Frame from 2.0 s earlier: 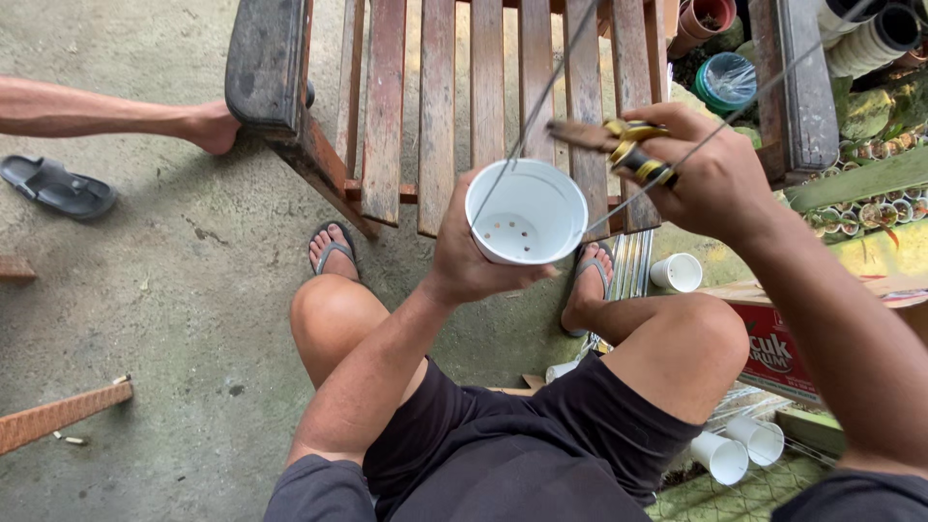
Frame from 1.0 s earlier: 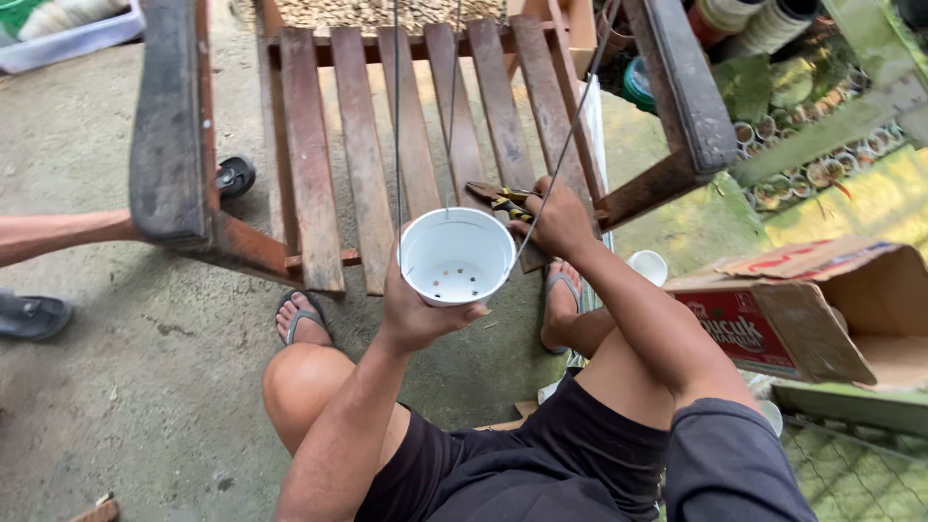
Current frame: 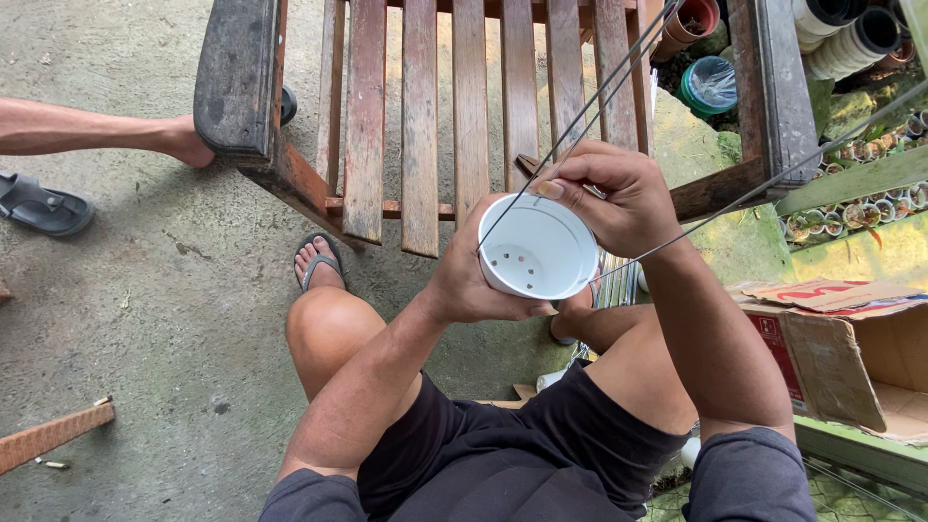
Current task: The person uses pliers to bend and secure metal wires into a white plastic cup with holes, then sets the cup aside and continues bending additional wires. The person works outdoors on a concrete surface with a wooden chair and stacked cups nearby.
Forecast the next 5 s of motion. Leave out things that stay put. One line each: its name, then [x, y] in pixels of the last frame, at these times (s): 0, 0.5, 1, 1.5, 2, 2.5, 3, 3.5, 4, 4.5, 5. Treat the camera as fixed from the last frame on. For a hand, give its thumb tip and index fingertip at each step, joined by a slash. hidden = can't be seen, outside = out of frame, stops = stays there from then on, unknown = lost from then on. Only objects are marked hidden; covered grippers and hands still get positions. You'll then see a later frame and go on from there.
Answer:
white plastic cup with wire hangers: [538, 246] [541, 252] [539, 248] [536, 223] [514, 212] [516, 228] [527, 231] [519, 229] [523, 229] [532, 229] [535, 229]
thin metal wire: [602, 99] [608, 102] [620, 98] [617, 91] [547, 75] [558, 76] [581, 78] [540, 64] [533, 64] [576, 63] [588, 63]
left hand: [546, 315]/[530, 201] [546, 322]/[535, 207] [541, 316]/[534, 200] [513, 273]/[513, 176] [518, 292]/[490, 155] [528, 305]/[502, 173] [530, 314]/[517, 184] [538, 301]/[510, 181] [541, 295]/[519, 181] [542, 294]/[531, 190] [547, 293]/[533, 188]
right hand: [551, 189]/[546, 184] [552, 198]/[549, 195] [559, 189]/[547, 195] [559, 286]/[566, 164] [504, 267]/[567, 191] [573, 182]/[551, 163] [524, 171]/[518, 159] [517, 158]/[516, 162] [529, 171]/[520, 148] [542, 207]/[540, 171] [535, 200]/[540, 173]

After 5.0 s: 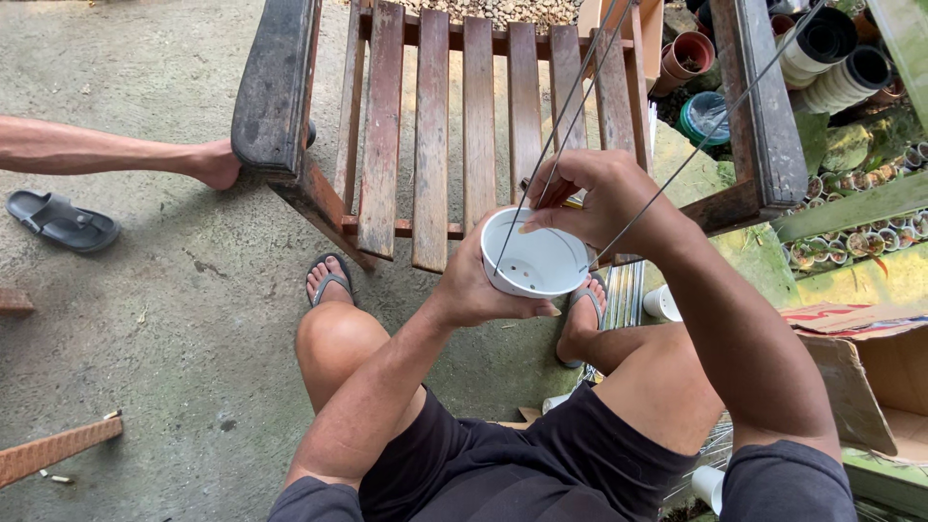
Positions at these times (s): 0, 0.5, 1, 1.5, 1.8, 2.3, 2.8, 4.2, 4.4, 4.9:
white plastic cup with wire hangers: [535, 252] [520, 250] [519, 258] [522, 259] [503, 251] [508, 243] [533, 255] [535, 265] stops
pliers with yellow and black handles: [563, 196] [563, 196] [563, 196] [563, 196] [563, 196] [558, 198] [604, 172] [608, 207] [611, 208] [595, 201]
thin metal wire: [583, 99] [570, 108] [548, 107] [560, 101] [547, 112] [525, 129] [586, 124] [610, 134] [597, 138] [600, 125]
left hand: [546, 315]/[532, 214] [537, 307]/[522, 224] [540, 314]/[527, 231] [540, 317]/[526, 230] [522, 312]/[508, 229] [530, 304]/[508, 213] [549, 323]/[530, 215] [545, 329]/[533, 226] stops
right hand: [534, 224]/[539, 199] [523, 231]/[527, 199] [518, 192]/[520, 194] [571, 172]/[552, 160] [551, 215]/[584, 182] [555, 228]/[585, 202] [651, 217]/[641, 212] [652, 227]/[640, 202] [646, 227]/[636, 205] [642, 229]/[629, 206]

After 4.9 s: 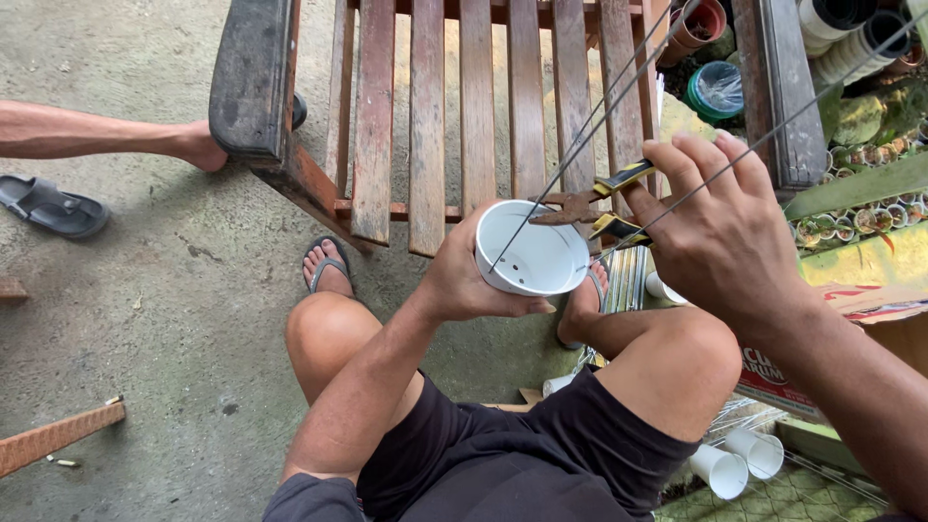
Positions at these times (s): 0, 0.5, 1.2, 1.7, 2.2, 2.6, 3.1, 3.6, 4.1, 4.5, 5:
white plastic cup with wire hangers: [531, 248] [529, 253] [529, 256] [529, 256] [531, 274] [527, 265] [537, 268] [540, 273] [546, 279] [543, 275] [544, 271]
pliers with yellow and black handles: [600, 206] [600, 209] [602, 219] [603, 217] [615, 157] [619, 149] [638, 190] [626, 220] [631, 225] [629, 226] [622, 228]
thin metal wire: [606, 96] [594, 106] [591, 127] [592, 131] [602, 147] [608, 143] [623, 124] [651, 137] [669, 142] [660, 137] [672, 140]
left hand: [543, 311]/[535, 209] [541, 319]/[532, 213] [536, 323]/[533, 222] [536, 326]/[533, 219] [526, 340]/[536, 238] [528, 333]/[533, 227] [539, 340]/[541, 232] [544, 345]/[550, 238] [545, 352]/[555, 241] [547, 348]/[552, 235] [553, 343]/[551, 233]
right hand: [649, 210]/[635, 185] [656, 219]/[638, 195] [651, 232]/[635, 203] [661, 246]/[633, 212] [578, 213]/[563, 193] [565, 197]/[555, 202] [652, 202]/[640, 182] [683, 217]/[668, 205] [695, 221]/[672, 204] [690, 223]/[697, 198] [696, 219]/[710, 192]

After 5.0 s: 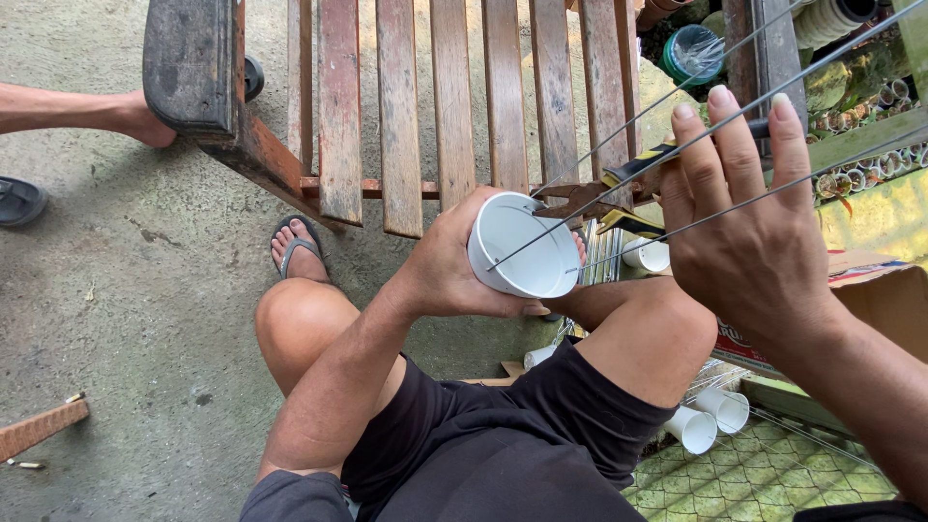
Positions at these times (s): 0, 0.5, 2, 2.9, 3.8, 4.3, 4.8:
pliers with yellow and black handles: [605, 199] [602, 206] [595, 212] [595, 217] [589, 224] [591, 213] [592, 216]
thin metal wire: [652, 104] [657, 104] [628, 109] [631, 109] [625, 107] [625, 106] [629, 115]
right hand: [676, 187]/[689, 159] [650, 205]/[655, 169] [650, 235]/[636, 194] [641, 233]/[630, 205] [631, 254]/[614, 225] [640, 219]/[630, 199] [635, 222]/[640, 200]

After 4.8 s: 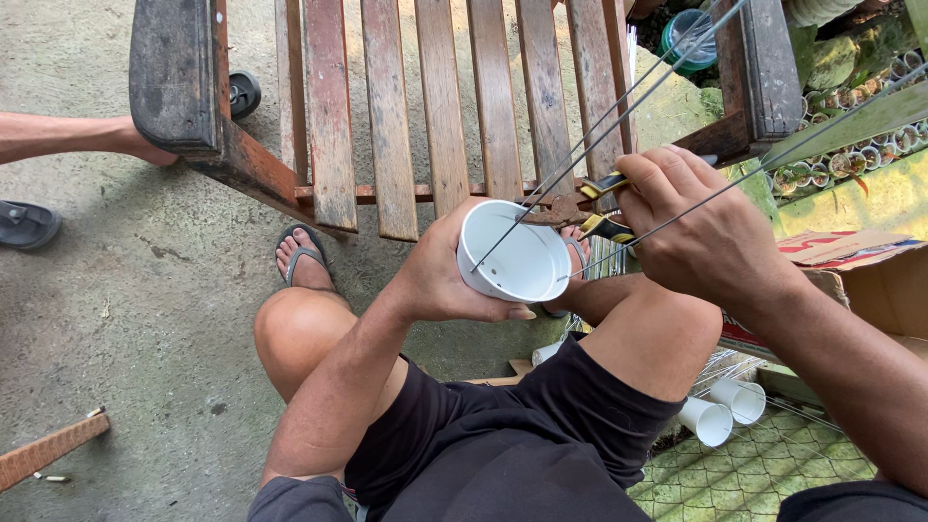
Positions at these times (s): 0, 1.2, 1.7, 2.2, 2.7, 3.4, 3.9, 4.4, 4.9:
white plastic cup with wire hangers: [513, 251] [512, 245] [511, 248] [515, 254] [514, 252] [513, 259] [501, 286] [506, 290] [500, 303]
pliers with yellow and black handles: [587, 207] [584, 211] [592, 198] [593, 210] [591, 214] [604, 220] [601, 235] [604, 233] [609, 250]
thin metal wire: [618, 101] [608, 95] [613, 99] [655, 105] [639, 105] [633, 100] [675, 124] [683, 131] [716, 173]
left hand: [520, 320]/[520, 216] [520, 313]/[510, 209] [518, 319]/[515, 212] [520, 323]/[518, 218] [519, 319]/[516, 215] [506, 333]/[519, 225] [468, 353]/[525, 251] [475, 358]/[527, 256] [454, 363]/[532, 273]
right hand: [631, 211]/[635, 188] [637, 233]/[634, 212] [643, 194]/[641, 171] [655, 223]/[658, 213] [657, 237]/[649, 219] [639, 244]/[616, 219] [653, 249]/[615, 214] [656, 228]/[628, 217] [638, 244]/[636, 226]

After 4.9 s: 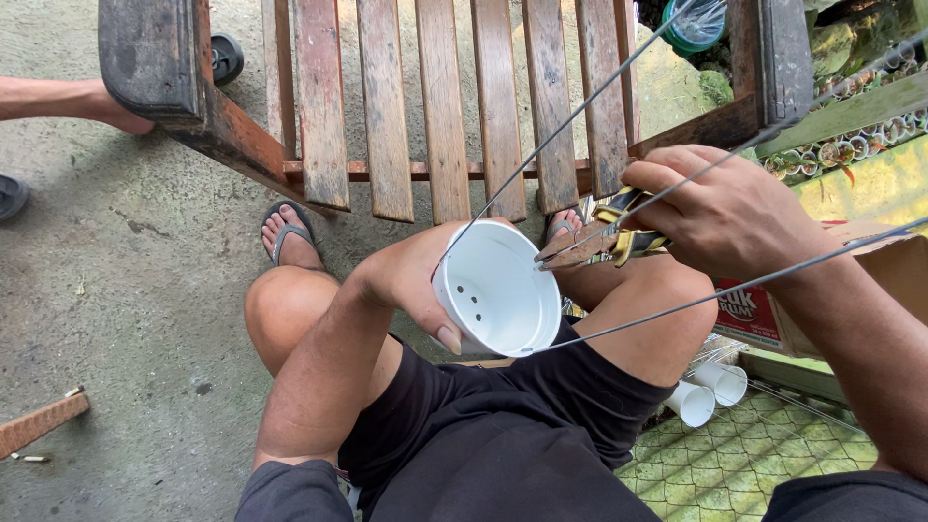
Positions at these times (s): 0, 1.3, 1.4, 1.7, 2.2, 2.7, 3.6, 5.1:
white plastic cup with wire hangers: [497, 287] [521, 264] [520, 264] [522, 256] [524, 258] [520, 263] stops
pliers with yellow and black handles: [608, 235] [618, 207] [619, 206] [634, 204] [611, 211] [606, 217] [599, 224] [595, 233]
thin metal wire: [725, 158] [709, 111] [714, 108] [705, 101] [732, 112] [734, 123] [729, 133] [704, 133]
left hand: [450, 349]/[530, 257] [509, 334]/[539, 228] [509, 334]/[539, 226] [514, 328]/[536, 218] [518, 333]/[538, 222] [512, 333]/[529, 228] [512, 330]/[515, 219] [516, 327]/[520, 223]
right hand: [638, 230]/[636, 211] [676, 215]/[663, 180] [679, 213]/[660, 179] [671, 246]/[676, 190] [655, 223]/[663, 188] [646, 216]/[664, 184] [662, 228]/[668, 218] [653, 257]/[644, 237]

